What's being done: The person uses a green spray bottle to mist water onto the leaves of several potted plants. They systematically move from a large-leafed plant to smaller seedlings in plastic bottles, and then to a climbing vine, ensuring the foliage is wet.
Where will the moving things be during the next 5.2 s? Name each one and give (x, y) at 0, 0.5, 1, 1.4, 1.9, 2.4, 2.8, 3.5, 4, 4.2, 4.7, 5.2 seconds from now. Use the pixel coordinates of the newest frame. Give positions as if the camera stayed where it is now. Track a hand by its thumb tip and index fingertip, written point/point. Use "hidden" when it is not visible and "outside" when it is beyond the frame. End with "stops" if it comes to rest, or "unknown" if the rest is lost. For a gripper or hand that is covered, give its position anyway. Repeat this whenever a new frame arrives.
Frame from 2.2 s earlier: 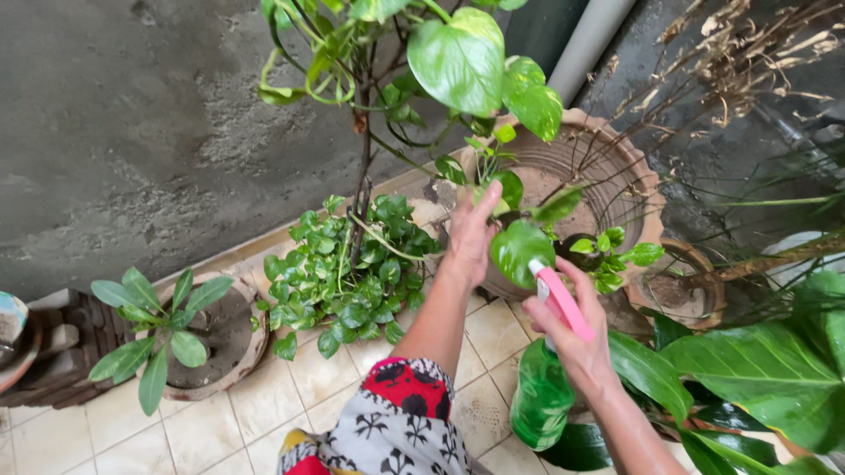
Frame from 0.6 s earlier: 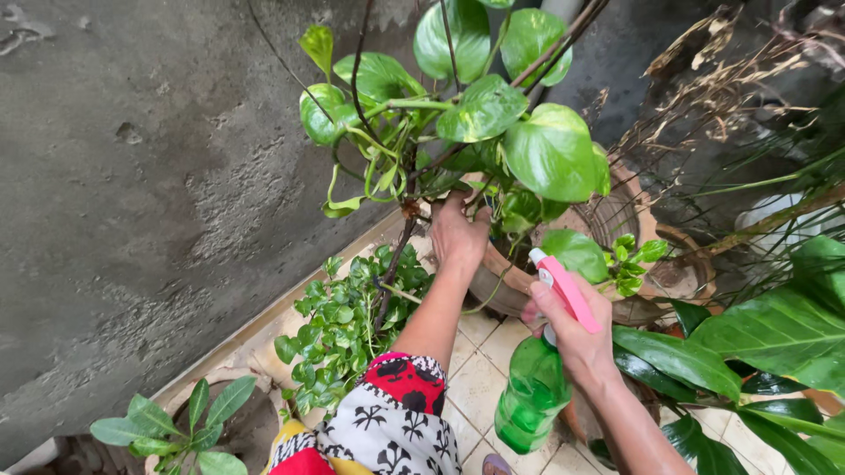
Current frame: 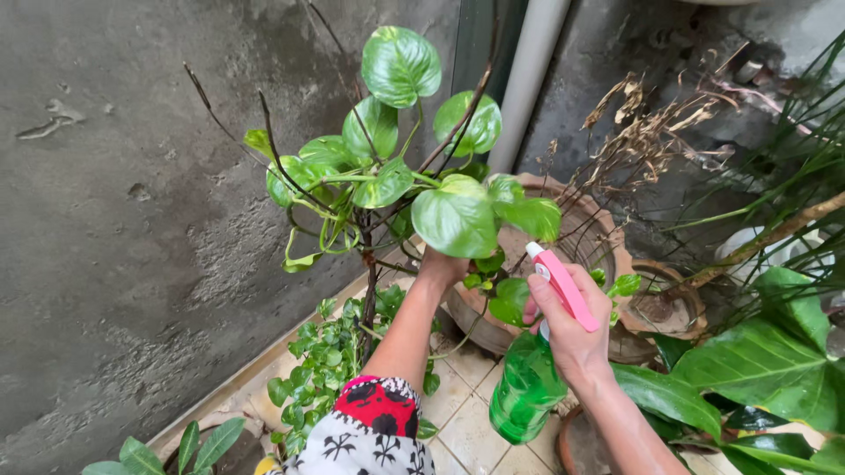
green spray bottle with pink trigger head: (535, 359) (565, 358) (542, 336) (527, 332) (471, 340) (403, 353) (364, 369) (424, 384) (509, 361) (548, 328) (598, 246) (584, 243)
left hand: (479, 244)/(474, 219) (450, 242)/(436, 254) (383, 170)/(398, 184) (416, 180)/(438, 186) (389, 186)/(396, 214) (286, 251)/(297, 255) (317, 223)/(327, 222) (399, 263)/(404, 263) (410, 227)/(416, 216) (397, 211)/(408, 202) (402, 220)/(412, 209) (384, 226)/(395, 219)
right hand: (533, 278)/(534, 269) (542, 274)/(540, 263) (520, 238)/(516, 209) (511, 241)/(515, 204) (450, 256)/(460, 218) (385, 264)/(400, 230) (347, 292)/(368, 253) (419, 301)/(434, 279) (485, 288)/(491, 264) (527, 268)/(522, 234) (548, 182)/(535, 175) (530, 175)/(508, 153)

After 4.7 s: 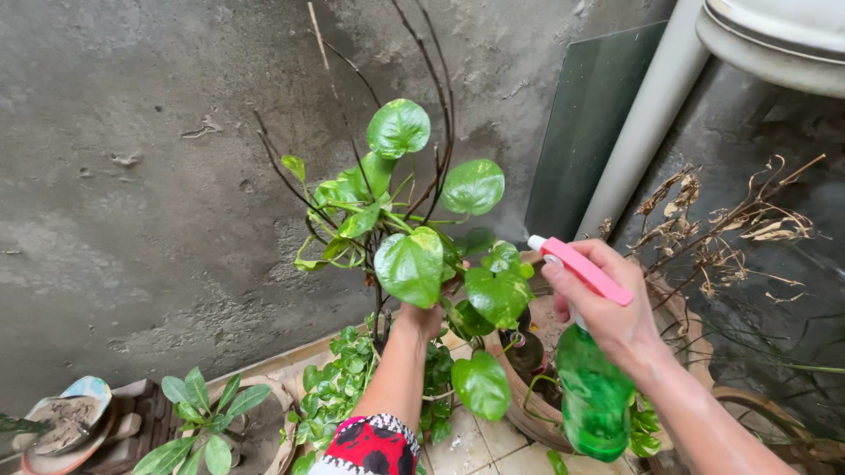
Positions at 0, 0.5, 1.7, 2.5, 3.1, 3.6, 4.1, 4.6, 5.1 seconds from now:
green spray bottle with pink trigger head: (590, 356) (554, 346) (305, 386) (337, 355) (213, 293) (212, 314) (241, 348) (270, 354) (278, 361)
left hand: (434, 262)/(450, 255) (420, 262)/(437, 259) (314, 209)/(317, 203) (382, 169)/(396, 174) (369, 174)/(392, 167) (367, 147)/(403, 165) (386, 207)/(425, 232) (420, 240)/(453, 243) (409, 255)/(429, 275)
right hand: (551, 271)/(549, 259) (509, 258)/(508, 231) (323, 292)/(365, 253) (359, 286)/(403, 263) (238, 227)/(294, 213) (240, 246)/(299, 246) (273, 307)/(324, 302) (304, 329)/(335, 331) (312, 336)/(343, 337)

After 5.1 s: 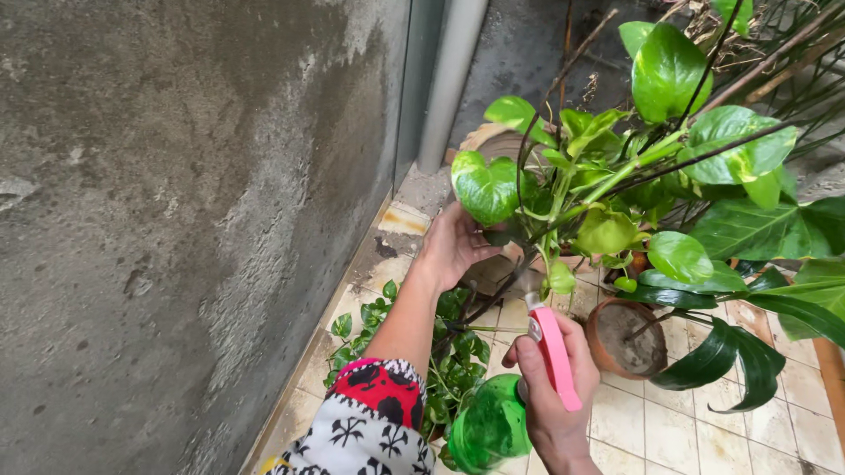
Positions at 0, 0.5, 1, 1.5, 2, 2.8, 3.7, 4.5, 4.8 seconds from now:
green spray bottle with pink trigger head: (506, 401) (502, 394) (641, 400) (705, 359) (686, 355) (632, 374) (612, 391) (631, 395) (684, 364)
left hand: (464, 199)/(494, 205) (467, 272)/(467, 279) (427, 185)/(395, 165) (534, 81)/(531, 68) (539, 132)/(532, 131) (528, 181)/(481, 113) (505, 179)/(505, 148) (525, 166)/(504, 113) (562, 25)/outside
right hand: (523, 340)/(535, 314) (522, 329)/(529, 307) (716, 293)/(699, 254) (739, 224)/(705, 212) (684, 251)/(668, 221) (620, 288)/(625, 240) (590, 302)/(607, 240) (645, 289)/(658, 235) (729, 240)/(732, 211)

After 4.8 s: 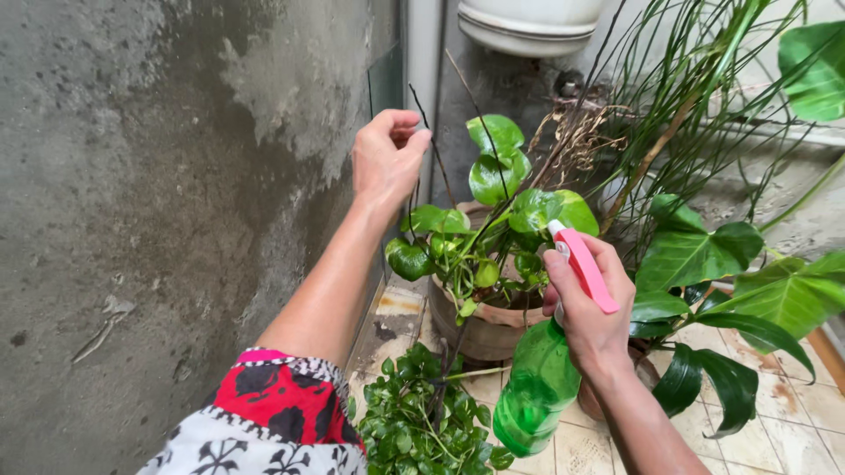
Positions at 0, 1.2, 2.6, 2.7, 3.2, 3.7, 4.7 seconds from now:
green spray bottle with pink trigger head: (548, 351) (571, 273) (521, 396) (514, 401) (514, 418) (553, 400) (600, 380)
left hand: (428, 139)/(417, 122) (481, 116)/(475, 99) (443, 293)/(437, 278) (442, 294)/(434, 284) (456, 322)/(439, 312) (476, 291)/(471, 288) (508, 305)/(502, 300)
right hand: (550, 257)/(561, 238) (556, 166)/(551, 150) (495, 352)/(495, 319) (491, 345)/(491, 326) (513, 355)/(514, 342) (542, 343)/(537, 329) (591, 355)/(584, 327)

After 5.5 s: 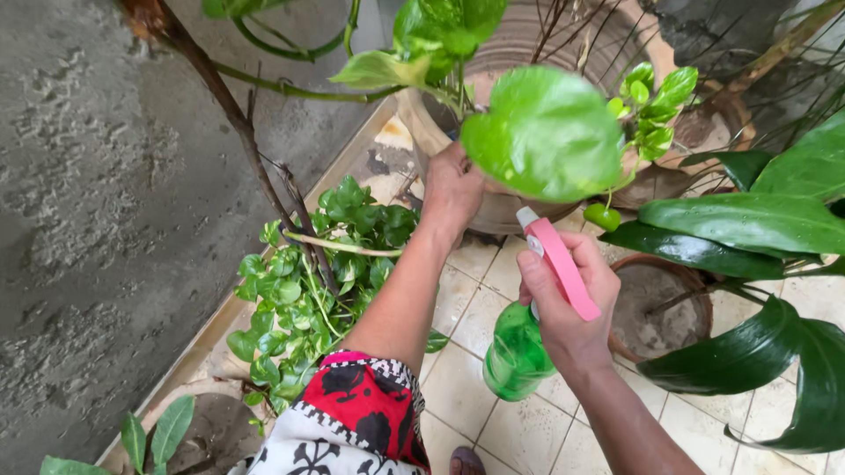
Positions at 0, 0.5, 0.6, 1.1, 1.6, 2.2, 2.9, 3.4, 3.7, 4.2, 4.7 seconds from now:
green spray bottle with pink trigger head: (524, 327) (494, 331) (491, 337) (461, 368) (423, 394) (363, 386) (438, 381) (412, 377) (392, 358) (403, 366) (375, 360)
left hand: (491, 160)/(491, 146) (471, 176)/(460, 136) (472, 185)/(470, 166) (444, 237)/(431, 234) (380, 248)/(375, 233) (368, 272)/(370, 251) (369, 263)/(330, 219) (374, 310)/(368, 284) (428, 390)/(399, 309) (428, 376)/(406, 331) (401, 367)/(379, 339)
right hand: (525, 258)/(534, 238) (496, 263)/(495, 255) (488, 271)/(488, 264) (456, 310)/(461, 292) (416, 337)/(424, 318) (358, 307)/(368, 311) (457, 301)/(457, 315) (395, 280)/(400, 290) (375, 267)/(384, 260) (359, 283)/(369, 261) (318, 283)/(337, 279)

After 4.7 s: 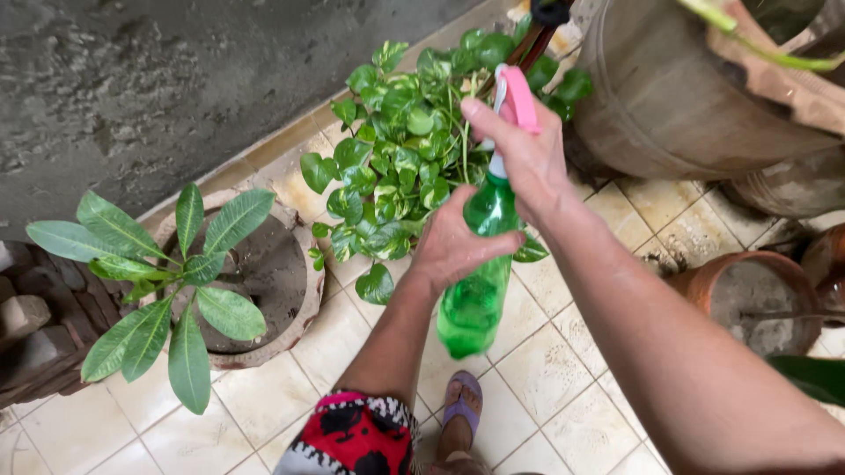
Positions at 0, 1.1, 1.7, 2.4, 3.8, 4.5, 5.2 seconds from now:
green spray bottle with pink trigger head: (487, 227) (476, 249) (508, 259) (542, 223) (576, 223) (569, 293) (549, 345)
left hand: (520, 244)/(489, 211) (501, 284)/(482, 202) (534, 287)/(529, 219) (573, 211)/(566, 180) (620, 188)/(593, 150) (609, 264)/(578, 233) (591, 317)/(570, 291)
right hand: (469, 105)/(483, 115) (480, 158)/(491, 161) (498, 184)/(517, 184) (511, 169)/(549, 127) (557, 129)/(576, 115) (552, 205)/(570, 193) (547, 253)/(559, 245)

